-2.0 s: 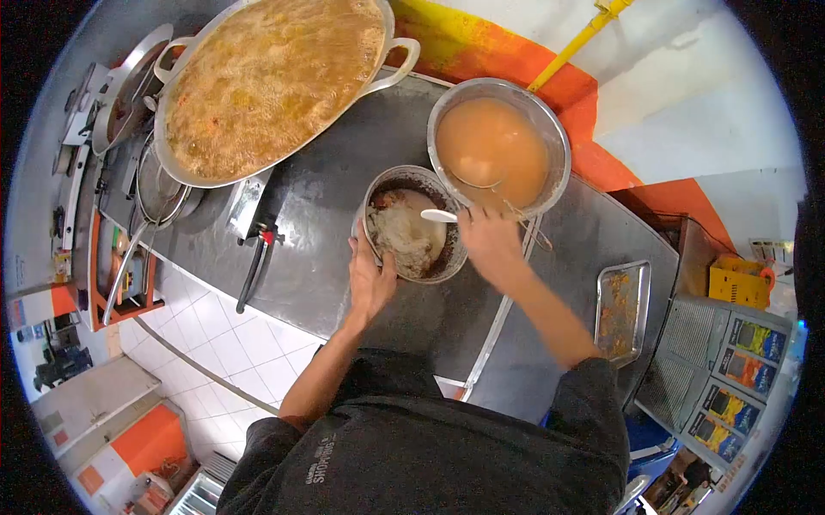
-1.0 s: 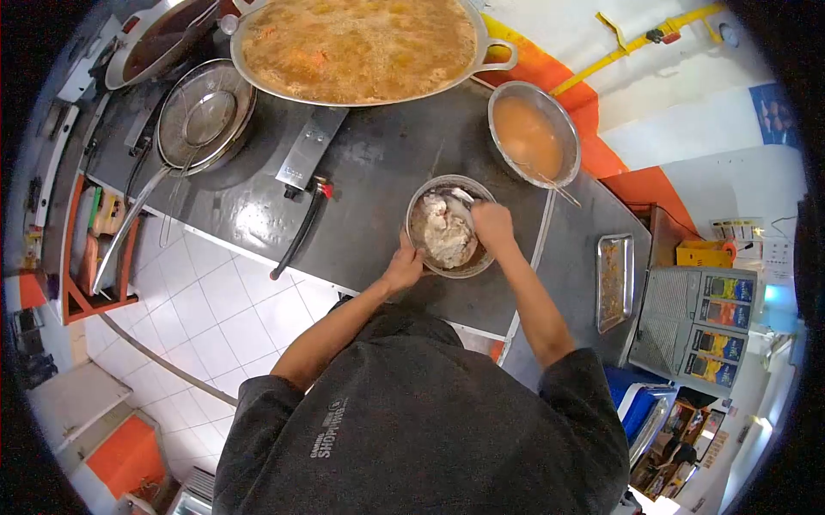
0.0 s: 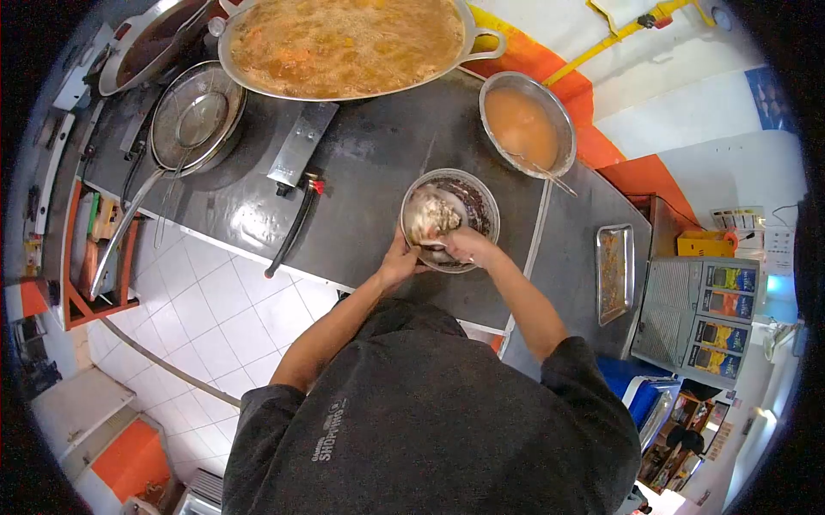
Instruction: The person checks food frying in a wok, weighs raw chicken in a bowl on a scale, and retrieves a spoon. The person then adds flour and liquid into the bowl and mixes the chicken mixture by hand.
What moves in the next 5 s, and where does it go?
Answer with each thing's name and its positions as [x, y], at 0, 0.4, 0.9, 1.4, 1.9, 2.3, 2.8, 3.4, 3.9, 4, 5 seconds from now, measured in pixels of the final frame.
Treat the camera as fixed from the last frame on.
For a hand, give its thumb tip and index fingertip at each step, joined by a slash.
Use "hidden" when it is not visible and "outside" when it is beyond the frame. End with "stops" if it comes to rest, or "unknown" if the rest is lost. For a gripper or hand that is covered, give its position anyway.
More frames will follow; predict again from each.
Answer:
clear plastic mixing bowl: [450, 220] [448, 221] [450, 220] [448, 209] [452, 219] [473, 186] [481, 147] stops
white plastic spoon: [433, 241] [463, 195] [434, 220] [424, 198] [467, 222] [509, 184] [512, 130] [505, 134] [508, 135] [508, 137] [522, 125]
left hand: [421, 247]/[409, 215] [418, 247]/[406, 213] [417, 242]/[405, 213] [407, 220]/[405, 194] [417, 229]/[408, 204] [443, 194]/[429, 164] [459, 161]/[451, 132] [471, 168]/[440, 142] [466, 169]/[435, 145] [464, 170]/[434, 146] [476, 168]/[442, 146]
right hand: [443, 238]/[441, 249] [471, 210]/[477, 215] [442, 239]/[443, 240] [442, 205]/[447, 209] [486, 238]/[488, 236] [524, 201]/[520, 204] [522, 135]/[522, 138] [524, 145]/[525, 144] [526, 141]/[524, 143] [527, 142]/[526, 143] [531, 130]/[533, 132]

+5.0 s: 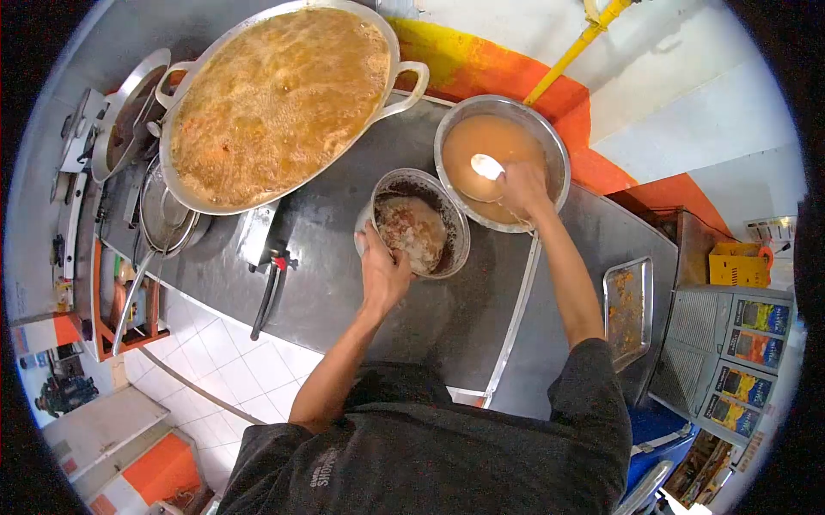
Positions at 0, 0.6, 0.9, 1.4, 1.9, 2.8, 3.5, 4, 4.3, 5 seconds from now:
clear plastic mixing bowl: [419, 224] [419, 224] [417, 225] [394, 263] [388, 289] [376, 304] [378, 299] [385, 296] [386, 297] [393, 293]
white plastic spoon: [490, 167] [464, 178] [479, 180] [436, 251] [381, 314] hidden [378, 293] [385, 284] [393, 287] [398, 265]
left hand: [406, 253]/[371, 227] [401, 251]/[368, 222] [395, 250]/[362, 219] [376, 302]/[353, 283] [360, 318]/[344, 297] [368, 334]/[348, 285] [367, 331]/[340, 291] [364, 328]/[343, 292] [365, 328]/[345, 291] [365, 320]/[350, 288]
right hand: [501, 173]/[506, 174] [488, 188]/[491, 182] [494, 185]/[496, 187] [436, 272]/[438, 270] [404, 324]/[406, 322] [415, 290]/[428, 272] [391, 292]/[391, 299] [393, 288]/[411, 281] [403, 290]/[417, 280] [411, 275]/[417, 272]

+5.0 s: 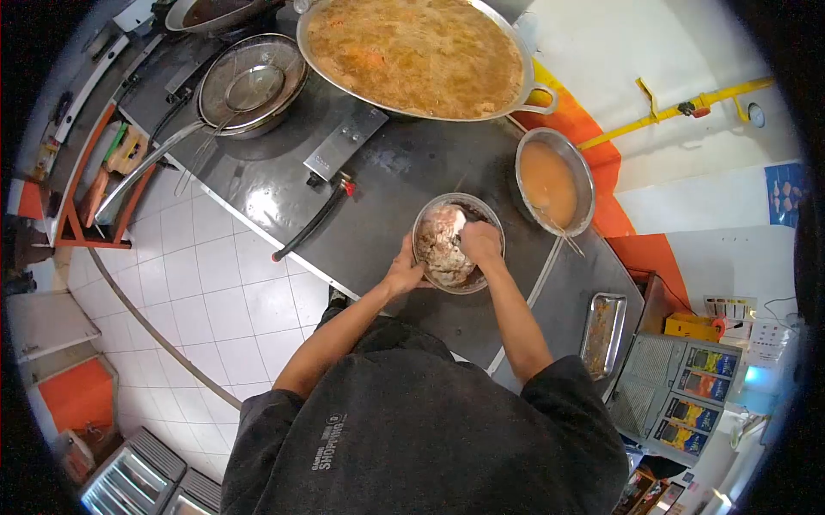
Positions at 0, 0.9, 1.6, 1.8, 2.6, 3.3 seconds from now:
white plastic spoon: [458, 225] [461, 256] [461, 237] [465, 231] [470, 245] [466, 242]
right hand: [467, 237]/[471, 237] [476, 268]/[477, 265] [480, 240]/[482, 242] [481, 236]/[483, 235] [469, 257]/[483, 257] [464, 260]/[473, 258]

